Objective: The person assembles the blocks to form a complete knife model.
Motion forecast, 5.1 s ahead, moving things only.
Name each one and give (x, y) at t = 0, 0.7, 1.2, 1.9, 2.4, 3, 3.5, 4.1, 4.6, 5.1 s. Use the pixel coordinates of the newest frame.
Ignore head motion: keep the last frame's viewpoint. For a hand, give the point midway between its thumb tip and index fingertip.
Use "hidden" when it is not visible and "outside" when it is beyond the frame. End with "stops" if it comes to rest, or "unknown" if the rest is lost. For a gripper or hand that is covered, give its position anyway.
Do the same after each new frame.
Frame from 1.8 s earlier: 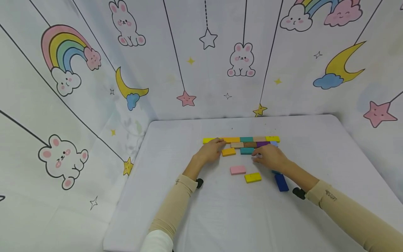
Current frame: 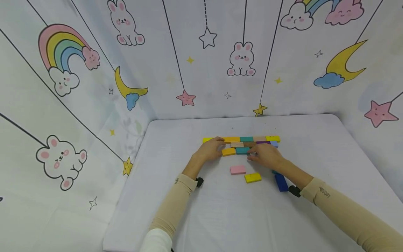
right hand: (250, 157) (249, 157) (247, 157) (245, 157) (244, 157) (240, 155) (231, 151) (229, 153) (229, 154) (231, 158)

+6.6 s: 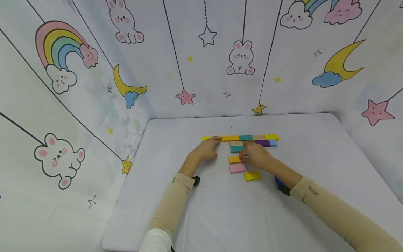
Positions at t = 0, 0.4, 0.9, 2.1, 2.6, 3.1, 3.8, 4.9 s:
orange rectangular block: (235, 160) (239, 159) (245, 157) (253, 151) stops
right hand: (241, 162) (246, 161) (252, 159) (260, 153) (259, 150) (257, 150) (259, 151) (263, 162)

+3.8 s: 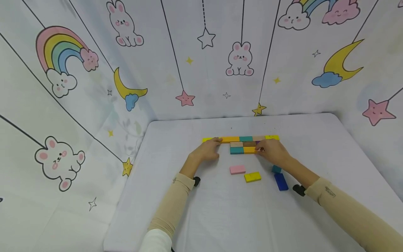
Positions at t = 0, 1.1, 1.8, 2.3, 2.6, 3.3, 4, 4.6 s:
yellow rectangular block: (253, 177) (253, 177) (253, 177) (253, 177) (253, 176) (256, 174) (263, 165) (266, 159)
right hand: (259, 152) (263, 163) (256, 173) (256, 178) (256, 178) (260, 175) (268, 166) (271, 160)

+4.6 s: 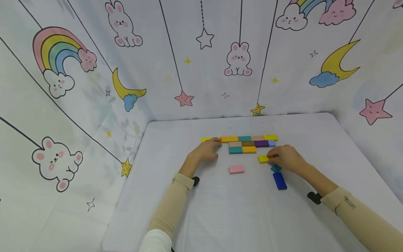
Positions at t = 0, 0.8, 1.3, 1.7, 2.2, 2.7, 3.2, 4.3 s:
yellow rectangular block: (265, 158) (266, 153) (264, 151) stops
right hand: (269, 160) (271, 154) (270, 152) (269, 151) (268, 151) (269, 150) (272, 154) (279, 174)

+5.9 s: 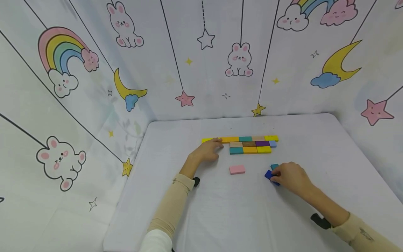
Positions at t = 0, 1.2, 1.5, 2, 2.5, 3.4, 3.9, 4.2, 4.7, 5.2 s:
dark blue rectangular block: (272, 177) (262, 168) (258, 165) (254, 162) (248, 160) (241, 157) (238, 156) stops
right hand: (274, 179) (264, 170) (260, 167) (255, 164) (250, 161) (242, 159) (240, 158) stops

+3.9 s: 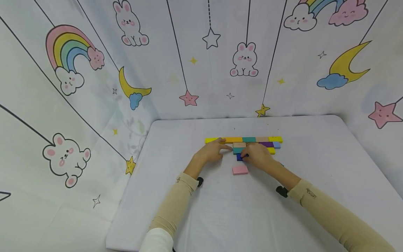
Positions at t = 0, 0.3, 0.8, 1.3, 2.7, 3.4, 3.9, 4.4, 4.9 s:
pink rectangular block: (240, 170) (240, 170) (240, 170) (240, 170) (240, 170) (246, 169) (252, 167) (256, 164) (257, 159)
right hand: (244, 158) (242, 158) (240, 158) (240, 159) (244, 172) (250, 171) (256, 170) (261, 168) (261, 163)

